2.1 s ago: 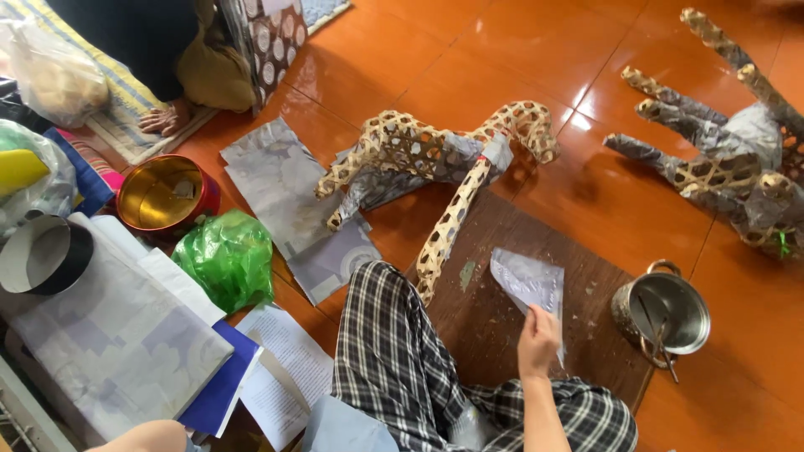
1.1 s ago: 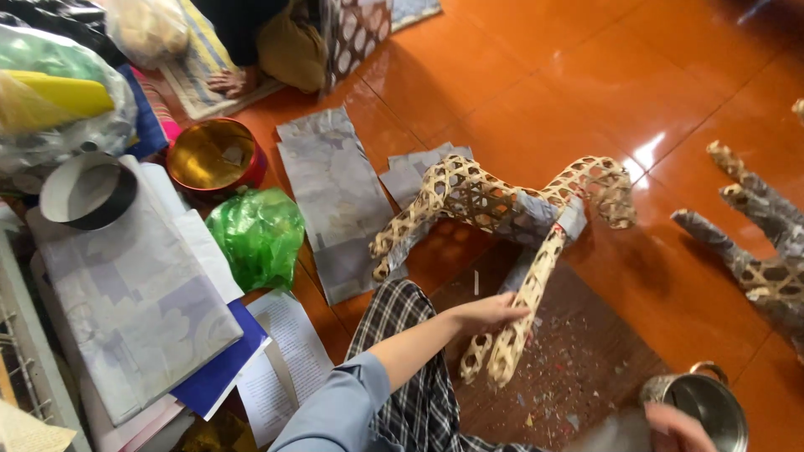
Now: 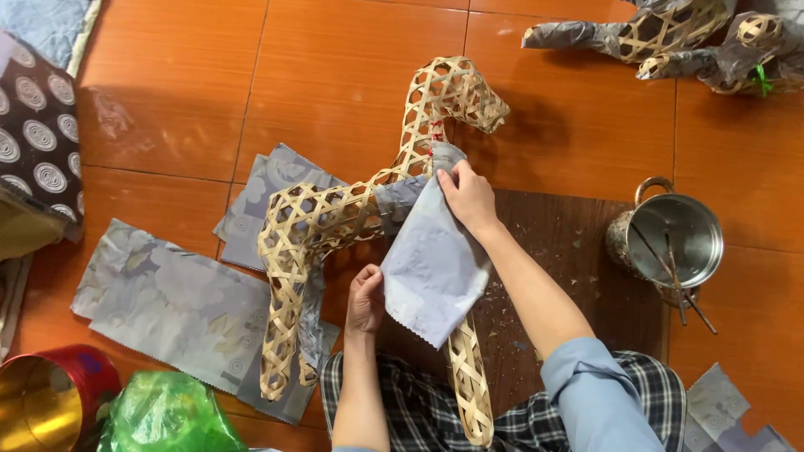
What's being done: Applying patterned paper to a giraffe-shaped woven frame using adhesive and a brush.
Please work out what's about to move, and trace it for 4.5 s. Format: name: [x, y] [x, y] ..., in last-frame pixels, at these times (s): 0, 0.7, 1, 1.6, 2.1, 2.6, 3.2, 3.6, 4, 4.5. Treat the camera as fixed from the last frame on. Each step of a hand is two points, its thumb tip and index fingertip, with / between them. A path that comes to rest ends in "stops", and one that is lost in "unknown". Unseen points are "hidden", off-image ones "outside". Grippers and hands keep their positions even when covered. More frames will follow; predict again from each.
giraffe-shaped woven bamboo frame: [367, 211] [367, 211] [366, 210] [369, 221] [366, 217] [367, 215] [374, 221] [375, 234] [377, 222] [384, 226]
grey-lilac patterned paper sheet: [433, 261] [424, 275] [431, 273] [437, 305] [429, 280] [421, 283] [457, 221] [463, 237] [460, 256] [473, 263]
left hand: [380, 272]/[379, 276] [377, 278]/[374, 281] [399, 243]/[395, 224] [466, 217]/[444, 195] [420, 259]/[407, 253] [401, 263]/[394, 264] [470, 224]/[434, 209] [451, 248]/[431, 216] [469, 263]/[454, 249] [486, 269]/[473, 263]
right hand: [436, 173]/[452, 182] [420, 241]/[450, 194] [426, 246]/[460, 192] [418, 267]/[449, 218] [420, 248]/[430, 228] [414, 250]/[431, 225] [415, 294]/[453, 251] [436, 369]/[446, 309] [499, 350]/[491, 339] [475, 296]/[462, 294]

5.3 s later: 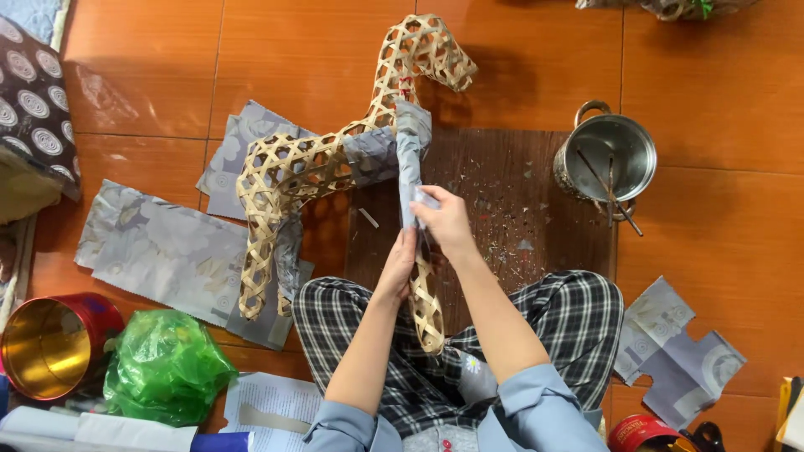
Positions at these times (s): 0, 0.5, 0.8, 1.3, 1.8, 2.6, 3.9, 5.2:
giraffe-shaped woven bamboo frame: [342, 161] [343, 158] [347, 158] [347, 162] [342, 157] [377, 53] stops
grey-lilac patterned paper sheet: [410, 176] [407, 186] [410, 179] [410, 179] [464, 37] stops
grey-lilac patterned paper sheet: [239, 151] [239, 151] [239, 151] [239, 151] [239, 151] [239, 151] [271, 160] [446, 226]
left hand: [416, 225]/[421, 221] [380, 226]/[368, 208] [417, 207]/[398, 190] [392, 208]/[414, 205] [226, 320]/[242, 307] [301, 269]/[303, 259] [249, 205]/[250, 203] [421, 254]/[413, 246]
right hand: [405, 205]/[415, 188] [415, 234]/[416, 216] [425, 236]/[418, 243] [408, 160]/[410, 178] [414, 347]/[417, 293] [496, 289]/[497, 296] [435, 308]/[443, 305] [595, 223]/[611, 192]

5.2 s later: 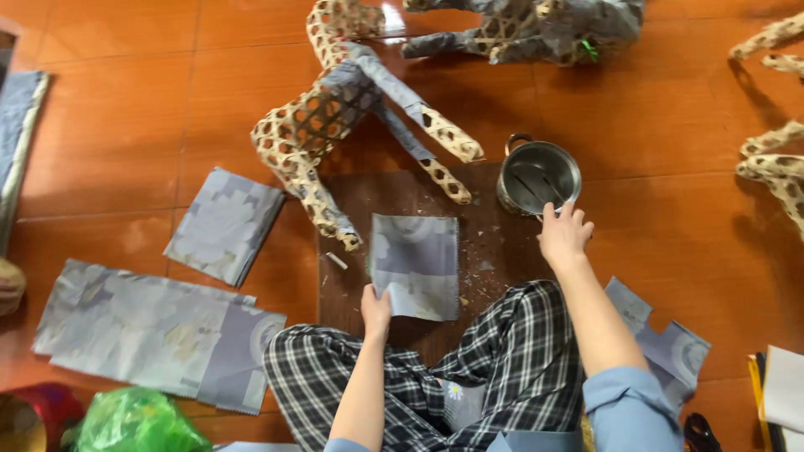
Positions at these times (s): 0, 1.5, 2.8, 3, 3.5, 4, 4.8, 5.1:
grey-lilac patterned paper sheet: [416, 265] [421, 261] [410, 250] [405, 252] [403, 251] [403, 251] stops
pair of thin glue brush sticks: [546, 195] [414, 234] [528, 201] [539, 195] [482, 207] [420, 220] [409, 316] [410, 258]
right hand: [539, 236]/[546, 206] [431, 268]/[419, 248] [544, 243]/[544, 231] [555, 220]/[555, 219] [486, 301]/[478, 281] [432, 270]/[423, 246] [445, 350]/[438, 333] [433, 291]/[432, 277]

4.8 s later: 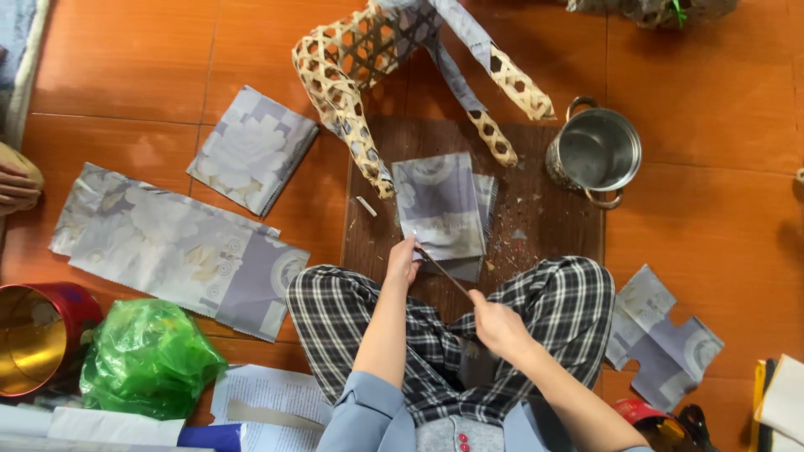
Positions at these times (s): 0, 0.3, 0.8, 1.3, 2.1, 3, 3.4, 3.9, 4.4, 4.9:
giraffe-shaped woven bamboo frame: [374, 48] [374, 48] [374, 48] [374, 48] [374, 48] [423, 133] [418, 124] [420, 118] [415, 127] [416, 129]
grey-lilac patterned paper sheet: [438, 206] [438, 209] [449, 209] [449, 215] [494, 241] [457, 301] [411, 253] [413, 246] [406, 251] [399, 240]
pair of thin glue brush sticks: [445, 272] [453, 214] [562, 173] [589, 184] [617, 175] stops
left hand: [412, 235]/[419, 240] [413, 239]/[417, 241] [430, 244]/[435, 248] [432, 247]/[436, 254] [358, 174]/[340, 168] [427, 269]/[399, 246] [345, 239]/[355, 222] [393, 186]/[388, 163] [385, 180]/[382, 163] [365, 209]/[338, 195]
right hand: [478, 311]/[471, 293] [472, 251]/[472, 237] [570, 206]/[555, 201] [602, 207]/[579, 195] [530, 262]/[529, 250] [479, 259]/[477, 261] [387, 181]/[397, 184] [389, 166]/[388, 156] [390, 200]/[394, 175] [390, 191]/[397, 182]

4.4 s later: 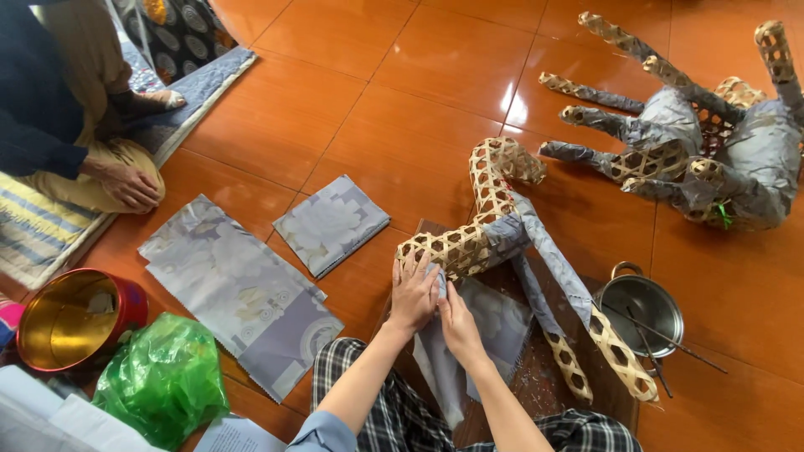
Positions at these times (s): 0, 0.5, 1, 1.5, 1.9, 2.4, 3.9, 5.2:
giraffe-shaped woven bamboo frame: [477, 246] [477, 248] [479, 256] [473, 259] [475, 257] [476, 260] [460, 241] [423, 242]
grey-lilac patterned paper sheet: [440, 352] [434, 338] [431, 334] [434, 324] [437, 318] [435, 326] [437, 323] [423, 329]
left hand: [438, 281]/[440, 266] [413, 301]/[393, 282] [433, 317]/[413, 297] [449, 325]/[413, 309] [456, 328]/[413, 311] [461, 328]/[440, 319] [450, 320]/[443, 320] [434, 322]/[428, 319]
right hand: [439, 299]/[447, 280] [440, 292]/[445, 286] [442, 297]/[439, 294] [448, 298]/[435, 300] [465, 301]/[440, 304] [464, 346]/[462, 329] [492, 370]/[499, 352] [652, 350]/[681, 350]

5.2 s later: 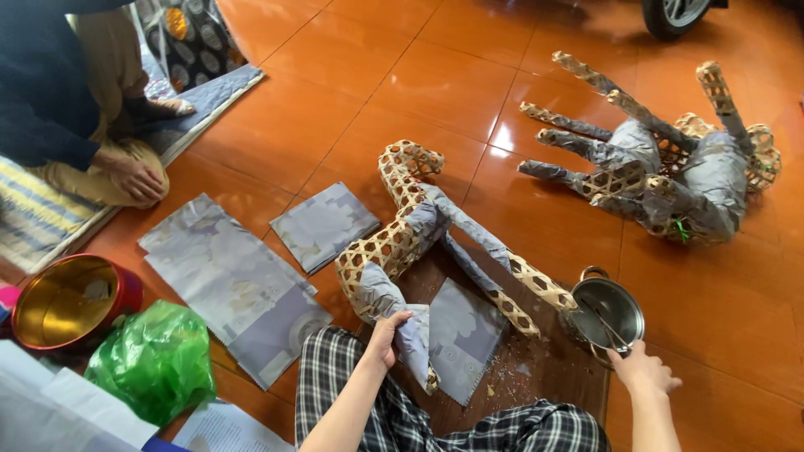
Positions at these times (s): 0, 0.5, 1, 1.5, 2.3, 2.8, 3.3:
grey-lilac patterned paper sheet: [402, 320] [400, 321] [399, 313] [401, 313] [396, 312] [395, 303] [393, 305]
pair of thin glue brush sticks: [608, 326] [588, 337] [588, 348] [485, 346] [461, 328] [608, 329] [593, 334]
left hand: [412, 313]/[406, 312] [410, 312]/[404, 311] [408, 315]/[411, 315] [409, 317]/[409, 310] [407, 314]/[408, 299] [403, 309]/[411, 288] [398, 296]/[376, 300]
right hand: [609, 347]/[636, 349] [603, 361]/[608, 360] [604, 378]/[589, 373] [512, 400]/[509, 392] [474, 380]/[481, 374] [608, 369]/[615, 366] [560, 363]/[565, 351]

